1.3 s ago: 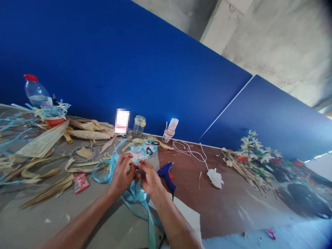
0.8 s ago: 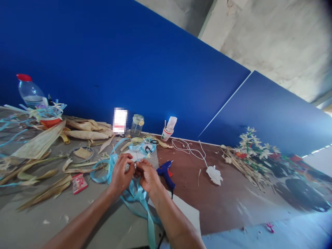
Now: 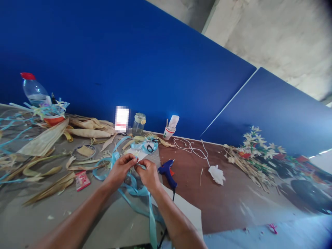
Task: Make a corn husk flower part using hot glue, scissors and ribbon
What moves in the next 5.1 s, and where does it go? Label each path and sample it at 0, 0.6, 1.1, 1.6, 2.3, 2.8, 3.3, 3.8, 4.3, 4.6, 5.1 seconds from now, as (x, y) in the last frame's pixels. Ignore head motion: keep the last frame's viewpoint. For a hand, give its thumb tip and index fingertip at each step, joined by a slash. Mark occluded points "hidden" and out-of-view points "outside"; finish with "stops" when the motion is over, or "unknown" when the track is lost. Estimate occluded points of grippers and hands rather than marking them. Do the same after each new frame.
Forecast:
left hand: (139, 159)/(136, 161) (137, 157)/(134, 160) (134, 154)/(137, 156) (136, 157)/(136, 156) (134, 158)/(136, 156) (136, 159)/(133, 162) (132, 155)/(138, 156) (134, 159)/(134, 161) (138, 158)/(137, 157) (138, 159)/(133, 160) (138, 164)/(138, 164)
right hand: (137, 165)/(135, 167) (136, 165)/(136, 167) (139, 164)/(140, 166) (138, 165)/(139, 165) (136, 169)/(140, 170) (133, 171)/(135, 169) (137, 169)/(139, 169) (134, 170)/(136, 170) (140, 165)/(140, 168) (136, 169)/(136, 169) (133, 176)/(134, 173)

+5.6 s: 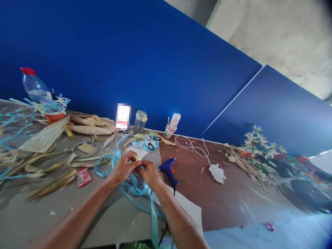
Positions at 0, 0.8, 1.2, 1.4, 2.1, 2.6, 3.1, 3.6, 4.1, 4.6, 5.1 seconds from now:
black-handled scissors: (152, 144) (152, 144) (152, 144) (152, 144) (152, 144) (152, 144) (152, 144) (150, 146) (151, 145) (155, 144) (165, 184)
small corn husk flower with blue stem: (139, 158) (132, 153) (129, 152) (130, 152) (129, 151) (129, 152) (131, 154) (132, 156) (134, 157) (133, 156) (132, 154)
left hand: (142, 163)/(135, 164) (136, 155)/(134, 154) (133, 151)/(132, 151) (135, 152)/(134, 151) (134, 152)/(133, 153) (135, 152)/(133, 154) (139, 155)/(135, 158) (138, 155)/(138, 158) (138, 156)/(137, 157) (136, 155)/(135, 156) (138, 154)/(139, 154)
right hand: (137, 169)/(135, 170) (142, 162)/(142, 163) (138, 162)/(136, 161) (138, 162)/(137, 162) (147, 161)/(146, 155) (148, 158)/(148, 153) (153, 151)/(152, 150) (153, 145)/(153, 137) (151, 148)/(153, 134) (154, 146)/(157, 134) (167, 193)/(157, 186)

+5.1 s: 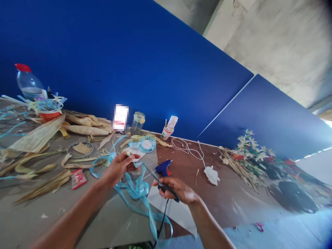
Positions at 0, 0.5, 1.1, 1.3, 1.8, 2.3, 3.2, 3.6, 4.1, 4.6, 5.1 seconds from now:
black-handled scissors: (162, 185) (159, 192) (157, 190) (157, 191) (153, 193) (151, 195) (149, 196) (148, 197) (148, 198) (147, 195) (146, 194)
small corn husk flower with blue stem: (129, 155) (131, 156) (133, 160) (133, 161) (133, 162) (133, 161) (132, 160) (132, 161) (131, 161) (136, 160) (137, 153)
left hand: (136, 155)/(136, 156) (136, 156)/(134, 158) (137, 162)/(137, 165) (138, 164)/(138, 166) (137, 163)/(137, 166) (138, 164)/(137, 166) (137, 163)/(136, 165) (137, 162)/(137, 164) (135, 163)/(134, 165) (136, 167)/(141, 165) (138, 166)/(144, 160)
right hand: (163, 195)/(153, 187) (156, 201)/(151, 194) (158, 196)/(149, 196) (158, 197)/(149, 198) (153, 199)/(145, 200) (152, 200)/(144, 204) (151, 203)/(140, 206) (145, 202)/(139, 205) (145, 204)/(141, 205) (143, 200)/(141, 199) (141, 199)/(139, 196)

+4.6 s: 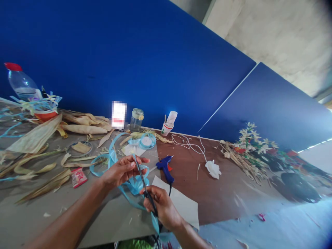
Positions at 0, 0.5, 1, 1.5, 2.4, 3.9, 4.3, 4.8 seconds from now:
black-handled scissors: (146, 192) (145, 191) (145, 192) (146, 193) (146, 194) (143, 190) (153, 185) (143, 177)
small corn husk flower with blue stem: (134, 157) (135, 150) (134, 155) (133, 153) (133, 154) (132, 148) (132, 148) (131, 155)
left hand: (135, 164)/(140, 162) (136, 163)/(143, 157) (139, 161)/(142, 162) (139, 162)/(144, 156) (139, 163)/(139, 166) (138, 163)/(138, 159) (137, 160)/(138, 157) (134, 155)/(135, 156)
right hand: (143, 197)/(141, 195) (141, 196)/(139, 192) (141, 197)/(139, 194) (145, 199)/(138, 196) (144, 199)/(138, 201) (143, 192)/(135, 196) (150, 186)/(145, 183) (142, 181)/(146, 167)

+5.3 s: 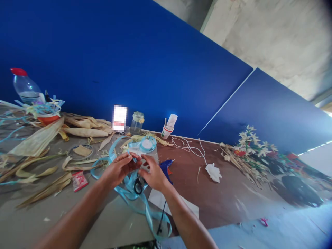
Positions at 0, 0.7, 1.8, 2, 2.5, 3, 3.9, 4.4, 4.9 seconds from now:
small corn husk flower with blue stem: (134, 158) (136, 154) (157, 134) (155, 134) (153, 137) (152, 137) (154, 137) (148, 136) (152, 138)
thin wire rod: hidden (136, 165) (136, 156) (135, 157) stops
left hand: (133, 156)/(136, 157) (139, 159)/(137, 165) (141, 163)/(140, 167) (141, 165)/(139, 170) (141, 165)/(136, 173) stops
right hand: (140, 171)/(139, 156) (139, 156)/(137, 154) (156, 137)/(158, 140) (155, 136)/(156, 139) (152, 137)/(152, 140) (152, 139)/(151, 142) (156, 139)/(154, 138) (148, 139)/(149, 139) (152, 142)/(152, 143)

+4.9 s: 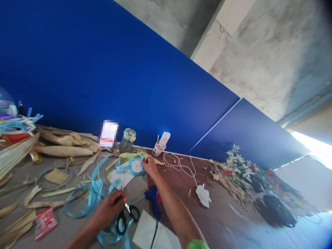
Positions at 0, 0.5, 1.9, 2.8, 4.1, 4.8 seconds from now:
long light blue ribbon: (96, 193) (96, 193) (96, 193) (93, 200) (103, 216) (109, 218)
left hand: (129, 198)/(123, 205) (126, 194)/(123, 201) (126, 196)/(117, 206) (118, 201)/(124, 192) (94, 180)/(93, 176) (110, 180)/(110, 178)
right hand: (143, 161)/(142, 163) (142, 161)/(142, 164) (141, 180)/(142, 173) (96, 179)/(97, 180) (111, 173)/(109, 172) (111, 185)/(112, 190)

